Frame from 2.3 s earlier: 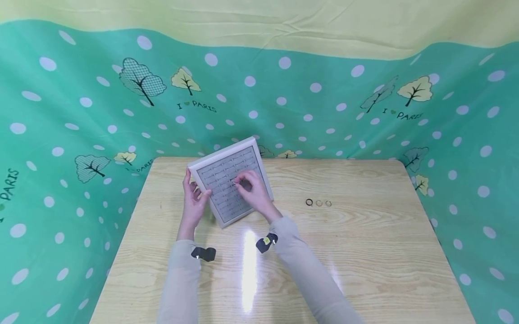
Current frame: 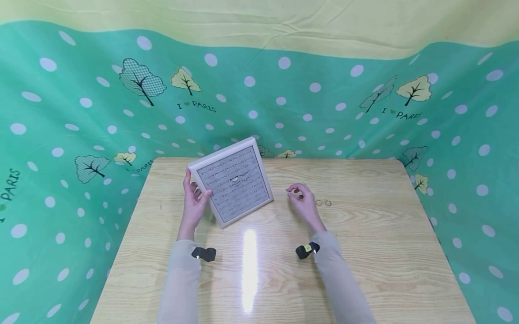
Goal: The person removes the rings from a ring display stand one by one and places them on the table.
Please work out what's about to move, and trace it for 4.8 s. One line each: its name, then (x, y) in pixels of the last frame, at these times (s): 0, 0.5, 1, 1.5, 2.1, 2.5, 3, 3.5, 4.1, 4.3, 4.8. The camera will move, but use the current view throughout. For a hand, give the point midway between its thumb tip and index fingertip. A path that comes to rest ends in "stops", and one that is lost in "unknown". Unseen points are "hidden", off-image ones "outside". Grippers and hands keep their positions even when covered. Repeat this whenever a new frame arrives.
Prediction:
thin silver ring: (287, 191) (301, 194) (317, 200) (333, 202) stops
right hand: (286, 193) (301, 197) (318, 202) (332, 203) (336, 206) (335, 206) (336, 207) (335, 207) (335, 205) (331, 203) (310, 201)

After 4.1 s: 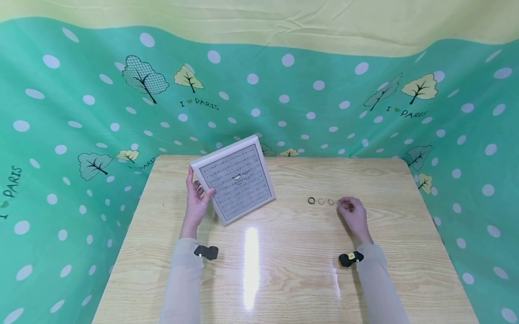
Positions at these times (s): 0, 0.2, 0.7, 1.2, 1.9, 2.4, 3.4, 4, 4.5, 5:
right hand: (338, 204) (334, 202) (313, 200) (295, 199) (273, 193) (254, 186) (232, 180) (233, 181) (234, 183) (238, 188)

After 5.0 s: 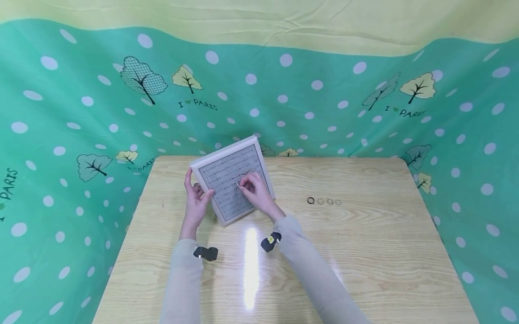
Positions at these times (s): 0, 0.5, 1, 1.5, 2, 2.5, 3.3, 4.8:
shiny wide silver ring: (238, 184) (248, 187) (258, 187) (273, 191) (288, 194) (301, 199) (312, 209) hidden
right hand: (237, 188) (246, 188) (257, 189) (272, 193) (285, 199) (299, 203) (309, 212) (304, 205)

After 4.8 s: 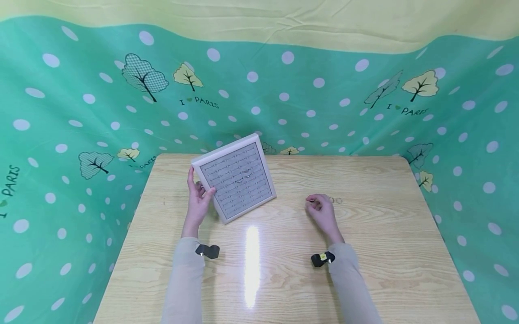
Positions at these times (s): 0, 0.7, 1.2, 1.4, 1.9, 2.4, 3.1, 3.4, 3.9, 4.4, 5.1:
slender metal ring: (247, 172) (247, 172) (247, 172) (247, 172) (247, 172) (247, 172) (247, 171) (247, 172) (249, 176) (252, 181) (266, 186)
right hand: (304, 203) (283, 196) (269, 190) (265, 187) (253, 179) (245, 174) (244, 173) (244, 174) (246, 178) (248, 183) (263, 187)

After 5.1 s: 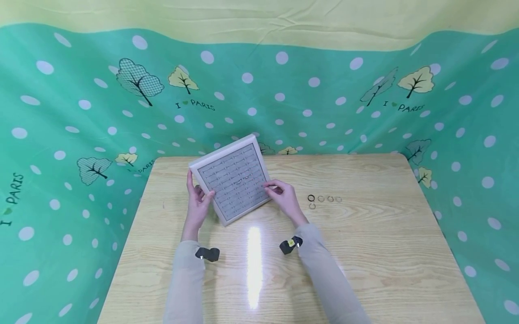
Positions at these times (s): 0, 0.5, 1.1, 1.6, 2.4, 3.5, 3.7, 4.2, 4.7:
slender metal ring: (264, 186) (274, 193) (288, 199) (305, 202) (321, 206) stops
right hand: (262, 188) (273, 194) (286, 201) (304, 205) (320, 209) (321, 208) (320, 205) (301, 199) (278, 196)

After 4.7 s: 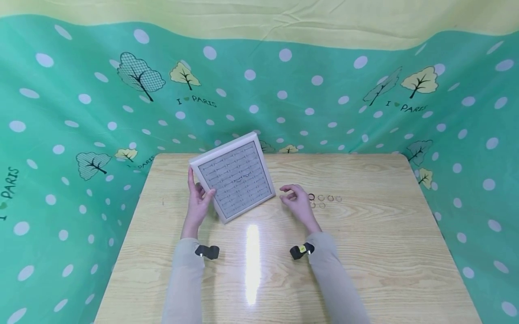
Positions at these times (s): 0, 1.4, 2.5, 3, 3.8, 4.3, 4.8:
small dark metal ring: (247, 176) (247, 176) (247, 179) (250, 183) (269, 185) (281, 188) (292, 191)
right hand: (278, 194) (244, 177) (244, 181) (247, 184) (266, 187) (279, 191) (289, 193)

